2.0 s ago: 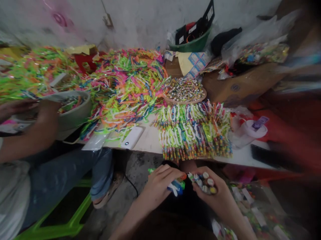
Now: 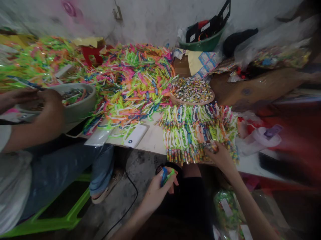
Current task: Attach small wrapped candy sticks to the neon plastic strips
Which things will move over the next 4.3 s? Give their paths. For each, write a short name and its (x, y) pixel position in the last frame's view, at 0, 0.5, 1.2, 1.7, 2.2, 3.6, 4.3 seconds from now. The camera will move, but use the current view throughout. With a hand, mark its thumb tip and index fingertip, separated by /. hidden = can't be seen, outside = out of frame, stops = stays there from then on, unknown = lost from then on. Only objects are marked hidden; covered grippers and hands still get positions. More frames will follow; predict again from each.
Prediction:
bunch of wrapped candy sticks: (213, 147) (198, 176) (195, 182) (193, 187) (226, 147) (196, 185) (194, 187)
bunch of blue and green plastic strips: (166, 176) (166, 185) (169, 193) (170, 196) (177, 186) (156, 168) (169, 163)
neon green plastic strip: (170, 175) (160, 177) (162, 181) (164, 185) (219, 135) hidden hidden
left hand: (176, 173)/(177, 175) (173, 180)/(180, 173) (175, 185)/(186, 180) (177, 194)/(184, 188) (178, 194)/(180, 180) (178, 185)/(189, 181) (180, 189)/(190, 185)
right hand: (204, 149)/(207, 143) (188, 181)/(189, 177) (187, 193)/(188, 191) (186, 202)/(188, 197) (216, 144)/(219, 145) (190, 196)/(194, 202) (183, 194)/(188, 193)

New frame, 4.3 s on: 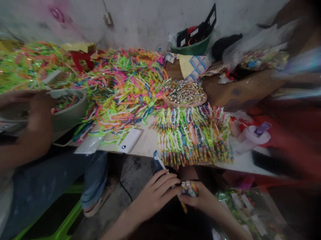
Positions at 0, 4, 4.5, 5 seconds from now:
left hand: (174, 193)/(184, 189) (130, 114)/(130, 102) (128, 113)/(132, 102) (127, 110)/(131, 105)

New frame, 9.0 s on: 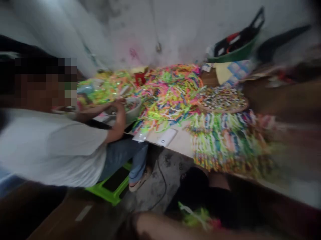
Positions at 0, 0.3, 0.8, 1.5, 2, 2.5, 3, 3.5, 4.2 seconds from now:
bunch of wrapped candy sticks: hidden hidden hidden outside outside (245, 202) (245, 196) (236, 199) (232, 196)
neon green plastic strip: hidden hidden hidden (203, 210) (207, 206) (202, 186) (201, 173) (199, 175) (200, 179)

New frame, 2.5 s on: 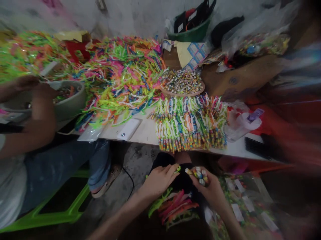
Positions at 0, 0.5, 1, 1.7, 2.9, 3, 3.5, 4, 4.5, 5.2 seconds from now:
bunch of wrapped candy sticks: (200, 175) (199, 171) (194, 175) (191, 172) (189, 174) (190, 173) (223, 135) (228, 134) (228, 163) (217, 170)
neon green plastic strip: (166, 173) (162, 162) (161, 164) (163, 168) (165, 166) (165, 164) (213, 123) (218, 126) hidden hidden
left hand: (177, 175)/(178, 167) (172, 170)/(181, 162) (172, 171)/(181, 163) (172, 175)/(180, 167) (175, 175)/(181, 170) (175, 175)/(181, 171) (170, 173)/(175, 168) (170, 189)/(170, 179) (181, 204)/(175, 185) (173, 201)/(175, 193)
right hand: (190, 176)/(190, 174) (188, 171)/(188, 170) (188, 176)/(186, 172) (187, 175)/(188, 176) (184, 176)/(185, 178) (183, 176)/(185, 179) (215, 133)/(217, 136) (220, 134)/(224, 136) (218, 161)/(221, 160) (209, 168)/(212, 168)

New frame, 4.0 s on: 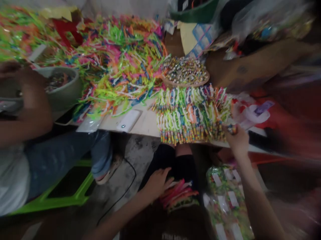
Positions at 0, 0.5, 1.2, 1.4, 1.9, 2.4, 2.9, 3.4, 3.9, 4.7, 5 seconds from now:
bunch of wrapped candy sticks: (232, 129) (231, 158) (220, 164) (219, 164) (215, 167) (213, 168) (188, 183) (187, 181) (190, 175) (192, 168) (190, 167)
bunch of green, pink and blue strips: hidden (176, 189) (176, 187) (174, 181) (183, 184) (177, 170) (176, 184) (171, 185) (170, 184) hidden hidden
left hand: (171, 182)/(171, 172) (182, 196)/(176, 177) (174, 193)/(176, 185) (173, 187)/(177, 180) (184, 193)/(183, 181) (179, 177)/(179, 171) (177, 196)/(175, 177) (175, 187)/(178, 182) (172, 174)/(177, 184) unknown
right hand: (224, 129)/(227, 131) (220, 156)/(223, 155) (212, 162)/(214, 162) (211, 163)/(213, 162) (208, 166)/(209, 165) (207, 166)/(208, 165) (184, 188)/(185, 188) (180, 187)/(183, 188) (182, 178)/(180, 180) (183, 168)/(180, 164) (181, 169)/(179, 164)

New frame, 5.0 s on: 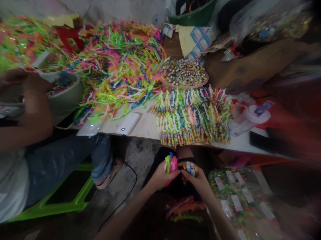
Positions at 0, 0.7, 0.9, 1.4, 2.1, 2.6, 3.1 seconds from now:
bunch of wrapped candy sticks: (191, 169) (197, 170) (196, 168) (186, 168) (186, 170) (198, 177) (198, 184)
bunch of green, pink and blue strips: hidden (171, 171) (173, 174) (174, 192) (165, 164) (164, 178) (163, 182)
right hand: (182, 170)/(179, 166) (188, 170)/(187, 167) (187, 168)/(188, 167) (182, 171)/(180, 172) (176, 171)/(174, 166) (189, 178)/(184, 170) (192, 186)/(183, 178)

